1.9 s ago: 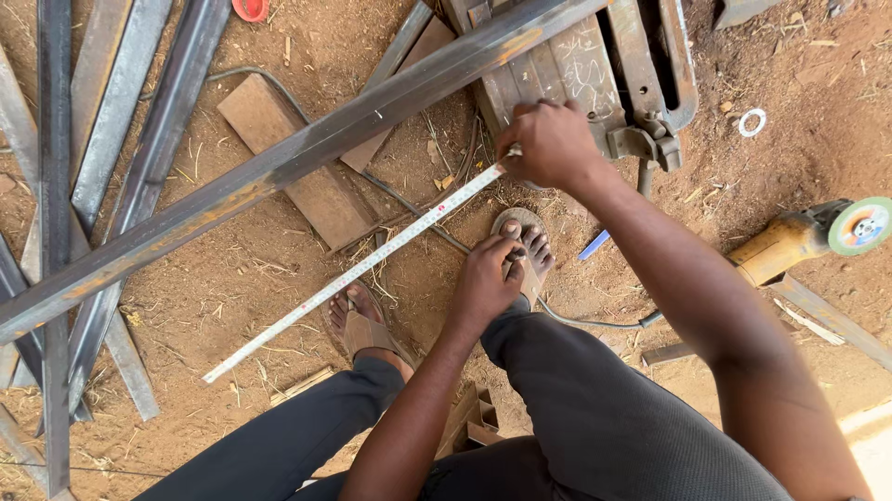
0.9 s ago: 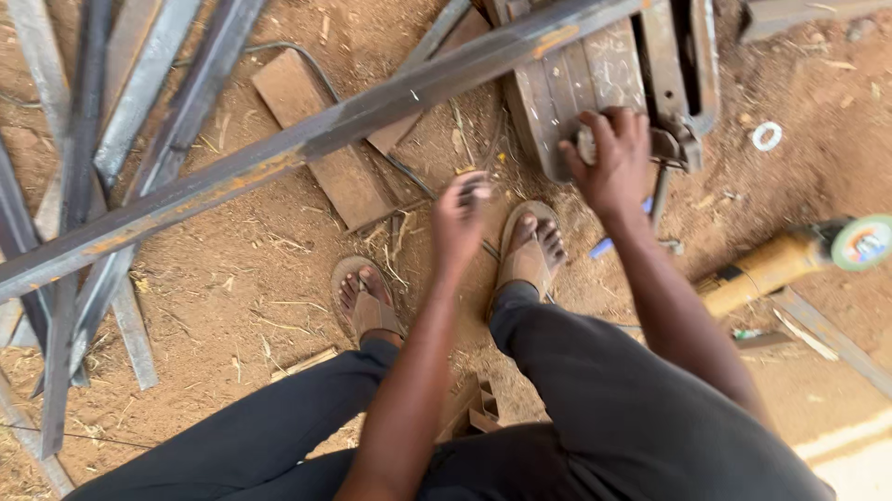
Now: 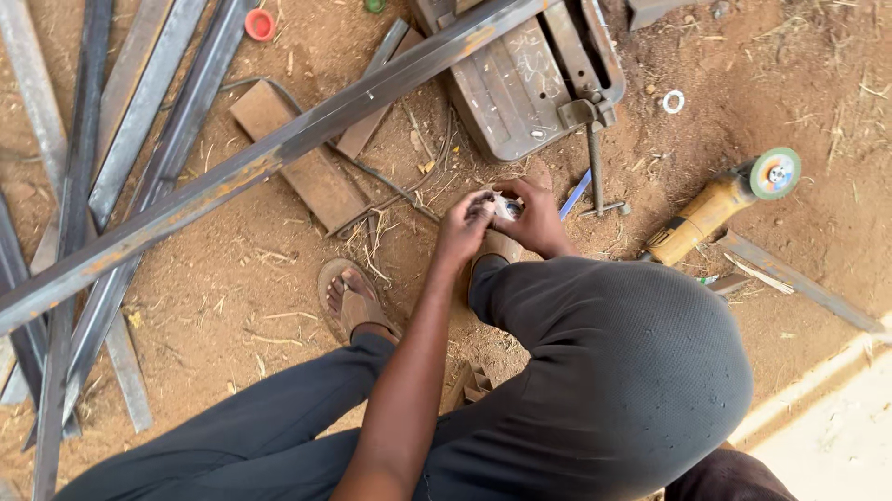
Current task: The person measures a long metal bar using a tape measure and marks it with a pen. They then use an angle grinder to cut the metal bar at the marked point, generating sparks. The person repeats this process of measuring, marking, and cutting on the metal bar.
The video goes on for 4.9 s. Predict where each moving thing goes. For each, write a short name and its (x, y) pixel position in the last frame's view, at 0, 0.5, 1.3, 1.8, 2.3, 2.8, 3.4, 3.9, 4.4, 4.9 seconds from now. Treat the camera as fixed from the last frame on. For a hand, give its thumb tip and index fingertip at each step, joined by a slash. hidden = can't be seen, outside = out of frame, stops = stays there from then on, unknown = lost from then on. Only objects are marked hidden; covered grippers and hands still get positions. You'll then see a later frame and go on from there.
white tape measure: (505, 207) (531, 114) (535, 91) stops
yellow angle grinder: (719, 205) (719, 205) (719, 205) (720, 162) (603, 110) (583, 116) (571, 124) (600, 134) (546, 167) (509, 152)
long rust-streaked metal bar: (351, 109) (351, 109) (351, 109) (351, 109) (351, 109) (351, 109) (351, 109) (351, 109) (394, 155) (390, 162)
left hand: (487, 206)/(486, 192) (456, 207)/(453, 196) (443, 219)/(437, 204) (461, 209)/(457, 182) (501, 202)/(488, 165) (504, 238)/(513, 182) (511, 236)/(524, 189) (340, 146)/(285, 102) (325, 215)/(309, 206) (325, 212)/(313, 201)
right hand: (491, 215)/(498, 186) (527, 126)/(540, 96) (705, 189)/(731, 200) (682, 171)/(684, 163) (571, 151)/(537, 110) (557, 114)/(546, 103) (554, 116)/(549, 93) (566, 144)/(563, 126) (514, 185)/(510, 159) (469, 165)/(468, 142)

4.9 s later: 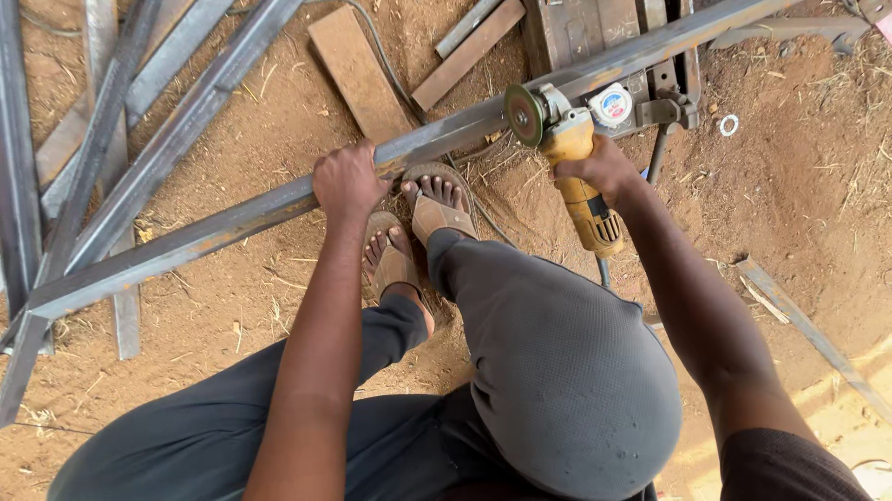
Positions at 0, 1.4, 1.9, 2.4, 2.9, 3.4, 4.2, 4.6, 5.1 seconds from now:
left hand: (375, 171)/(366, 156) (399, 183)/(370, 164) (370, 192)/(347, 152) (377, 202)/(353, 157) (380, 203)/(358, 160) stops

